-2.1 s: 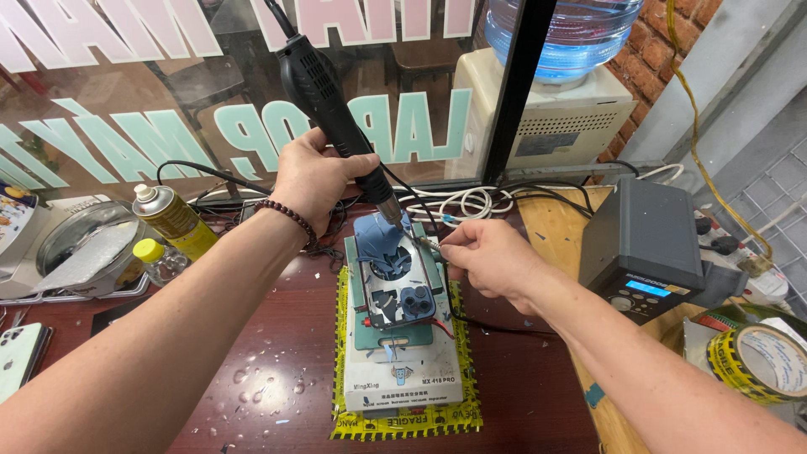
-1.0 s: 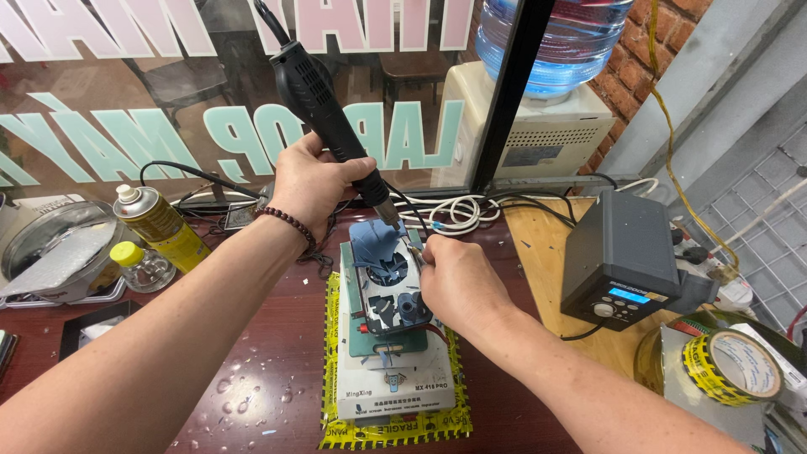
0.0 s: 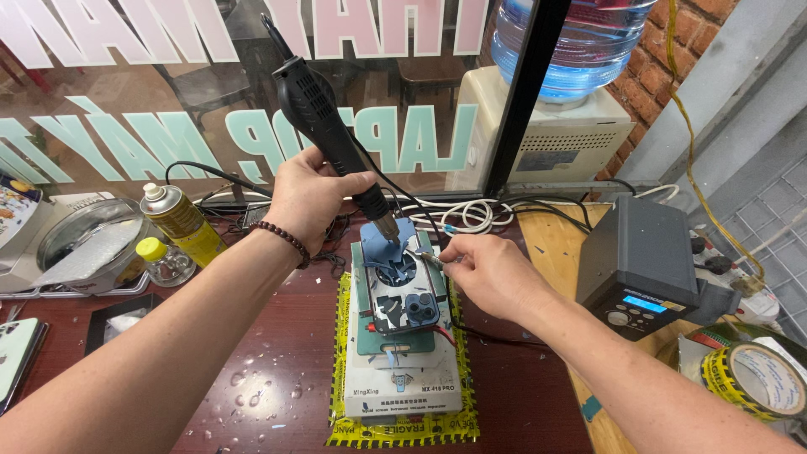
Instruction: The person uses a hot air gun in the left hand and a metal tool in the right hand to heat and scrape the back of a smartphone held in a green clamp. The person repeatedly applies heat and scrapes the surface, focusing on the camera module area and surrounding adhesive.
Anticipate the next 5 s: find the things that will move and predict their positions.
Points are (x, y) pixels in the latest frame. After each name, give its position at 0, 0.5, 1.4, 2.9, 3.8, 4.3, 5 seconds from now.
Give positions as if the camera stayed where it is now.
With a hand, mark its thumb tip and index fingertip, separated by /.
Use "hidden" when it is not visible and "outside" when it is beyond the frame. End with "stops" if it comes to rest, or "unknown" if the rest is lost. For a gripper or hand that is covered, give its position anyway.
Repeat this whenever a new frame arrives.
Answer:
black hot air gun: (332, 136) (320, 132) (331, 137) (302, 142) (325, 129) stops
thin metal scraper tool: (432, 260) (432, 260) (430, 247) (430, 249) (446, 242) (430, 254) (442, 238)
left hand: (368, 179)/(361, 165) (360, 172)/(349, 156) (368, 179)/(361, 163) (344, 182)/(332, 167) (371, 160)/(356, 146) (368, 171)/(358, 158) (371, 165)/(360, 150)
right hand: (448, 270)/(447, 266) (448, 268)/(447, 262) (450, 248)/(448, 248) (453, 256)/(452, 249) (459, 260)/(453, 245) (448, 266)/(439, 260) (454, 253)/(448, 255)

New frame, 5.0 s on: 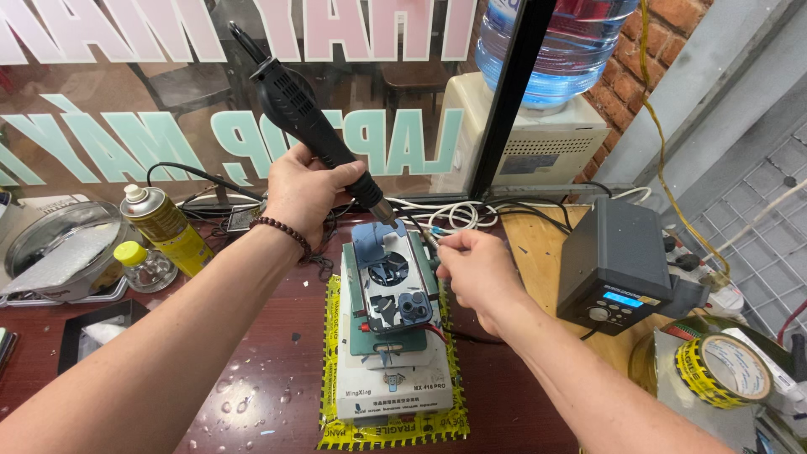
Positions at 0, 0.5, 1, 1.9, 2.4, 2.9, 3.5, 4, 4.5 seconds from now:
black hot air gun: (317, 132) (323, 138) (317, 136) (323, 136) (319, 137) (309, 133) (299, 130) (306, 130) (314, 133)
thin metal scraper tool: (430, 240) (420, 253) (417, 251) (418, 249) (431, 249) (417, 251) (425, 249) (422, 247) (418, 248)
left hand: (361, 166)/(348, 152) (363, 172)/(350, 159) (356, 171)/(346, 160) (364, 170)/(352, 158) (360, 171)/(348, 158) (352, 167)/(338, 155) (341, 164)/(329, 152) (347, 165)/(335, 153) (352, 166)/(340, 155)
right hand: (442, 254)/(436, 256) (430, 265)/(428, 260) (428, 267)/(430, 270) (428, 256)/(426, 259) (439, 251)/(435, 253) (424, 256)/(426, 256) (439, 255)/(444, 260) (437, 252)/(441, 258) (431, 255)/(434, 258)

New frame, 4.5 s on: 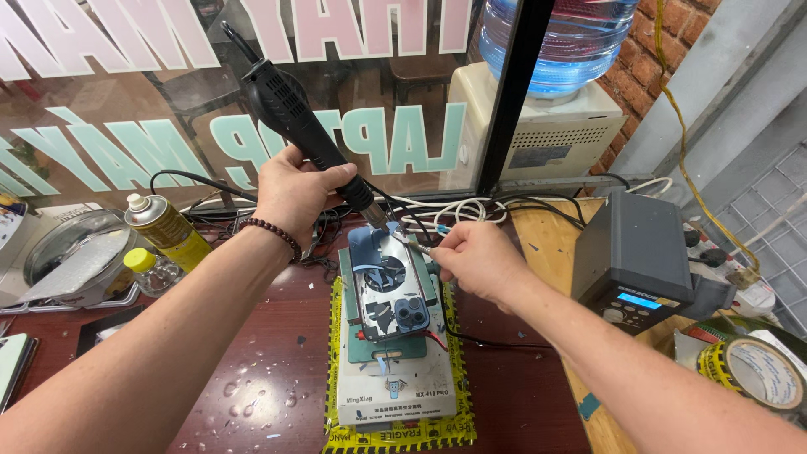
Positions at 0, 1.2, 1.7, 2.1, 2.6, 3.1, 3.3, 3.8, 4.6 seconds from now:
black hot air gun: (310, 135) (317, 131) (320, 131) (304, 134) (308, 136) (291, 138) (296, 135) (311, 136) (309, 137)
right hand: (435, 255)/(439, 259) (440, 248)/(447, 255) (448, 233)/(454, 240) (439, 260)/(440, 260) (436, 255)/(435, 257) (434, 259)/(435, 264) (433, 257)/(434, 262) (421, 255)/(424, 260) (438, 241)/(443, 250)

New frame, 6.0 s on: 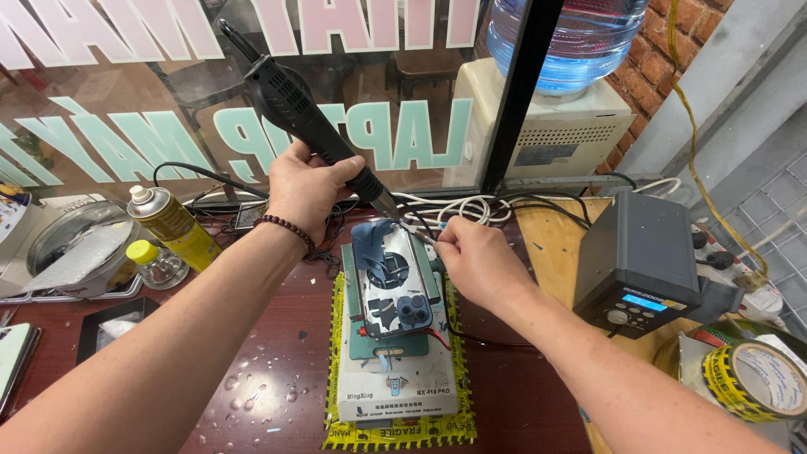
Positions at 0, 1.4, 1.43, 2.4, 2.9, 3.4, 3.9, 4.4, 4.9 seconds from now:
black hot air gun: (317, 130) (316, 128) (316, 129) (317, 127) (319, 128) (293, 132) (271, 146) (294, 143) (288, 140)
thin metal scraper tool: (426, 240) (421, 240) (421, 241) (423, 242) (422, 239) (425, 225) (423, 250) (411, 247) (414, 246)
left hand: (358, 161)/(345, 149) (359, 160)/(346, 147) (358, 161)/(346, 148) (359, 160)/(346, 147) (361, 160)/(350, 146) (338, 162)/(325, 148) (315, 173)/(305, 164) (337, 172)/(326, 165) (333, 169)/(320, 160)
right hand: (441, 245)/(447, 249) (432, 248)/(439, 252) (432, 247)/(439, 252) (431, 246)/(437, 250) (432, 246)/(433, 253) (436, 231)/(437, 238) (434, 255)/(442, 260) (425, 254)/(430, 265) (428, 251)/(434, 253)

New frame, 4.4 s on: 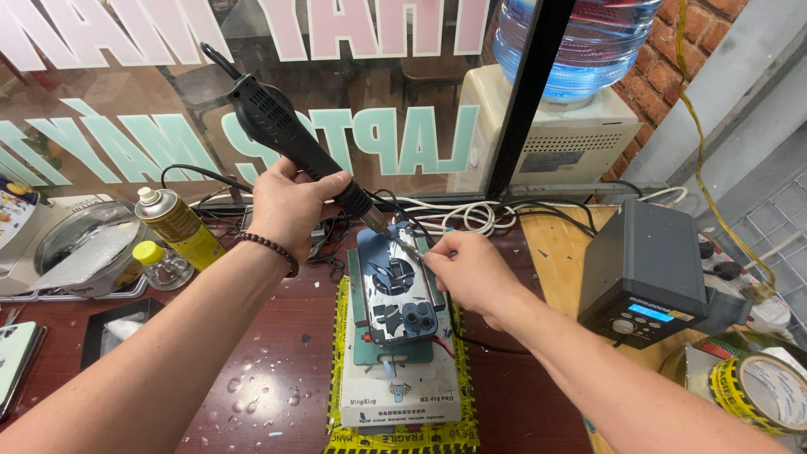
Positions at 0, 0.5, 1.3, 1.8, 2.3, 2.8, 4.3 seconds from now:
black hot air gun: (301, 148) (295, 144) (294, 140) (306, 141) (294, 139) (302, 141) (229, 205)
thin metal scraper tool: (415, 252) (418, 251) (417, 253) (413, 251) (421, 251) (419, 248) (473, 327)
left hand: (343, 177)/(332, 169) (339, 173)/(326, 164) (340, 174)/(327, 162) (350, 172)/(337, 160) (338, 170)/(326, 160) (343, 170)/(333, 161) (261, 231)/(253, 223)
right hand: (429, 260)/(434, 271) (432, 257)/(438, 259) (429, 258)/(436, 259) (425, 254)/(427, 264) (432, 262)/(438, 261) (429, 254)/(433, 255) (446, 359)/(469, 346)

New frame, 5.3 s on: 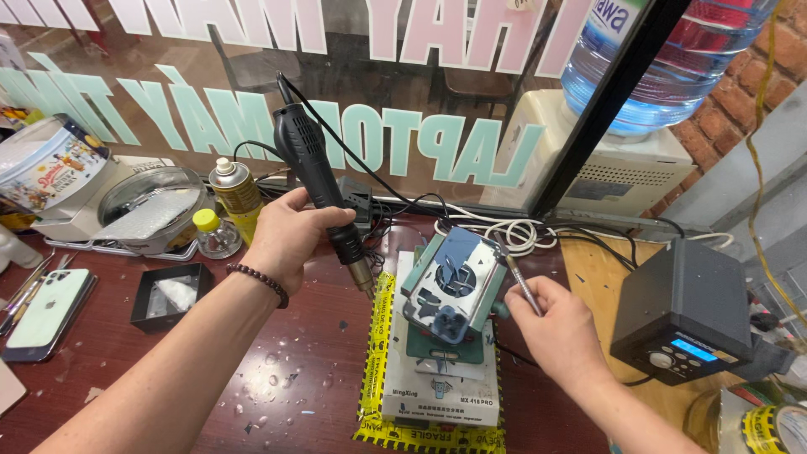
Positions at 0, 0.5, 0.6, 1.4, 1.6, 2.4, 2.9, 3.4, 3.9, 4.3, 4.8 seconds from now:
black hot air gun: (318, 180) (344, 169) (342, 168) (331, 161) (321, 167) (443, 173) (451, 177) (463, 174) (463, 169) stops
thin metal scraper tool: (522, 284) (467, 323) (492, 332) (516, 308) (519, 323) (517, 323) (514, 324) (509, 326) (502, 325) (507, 326) (513, 315)
left hand: (348, 214)/(339, 203) (367, 200)/(361, 193) (365, 200)/(359, 192) (353, 198)/(348, 188) (348, 201)/(343, 189) (474, 208)/(464, 195) (479, 211)/(470, 198) (487, 210)/(480, 196) stops
right hand: (512, 298)/(516, 300) (454, 346)/(459, 346) (474, 344)/(486, 347) (507, 315)/(513, 323) (507, 344)/(498, 340) (520, 352)/(524, 327) (517, 345)/(520, 323) (511, 347)/(510, 341) (501, 344)/(501, 341) (510, 343)/(504, 344) (522, 340)/(517, 343)

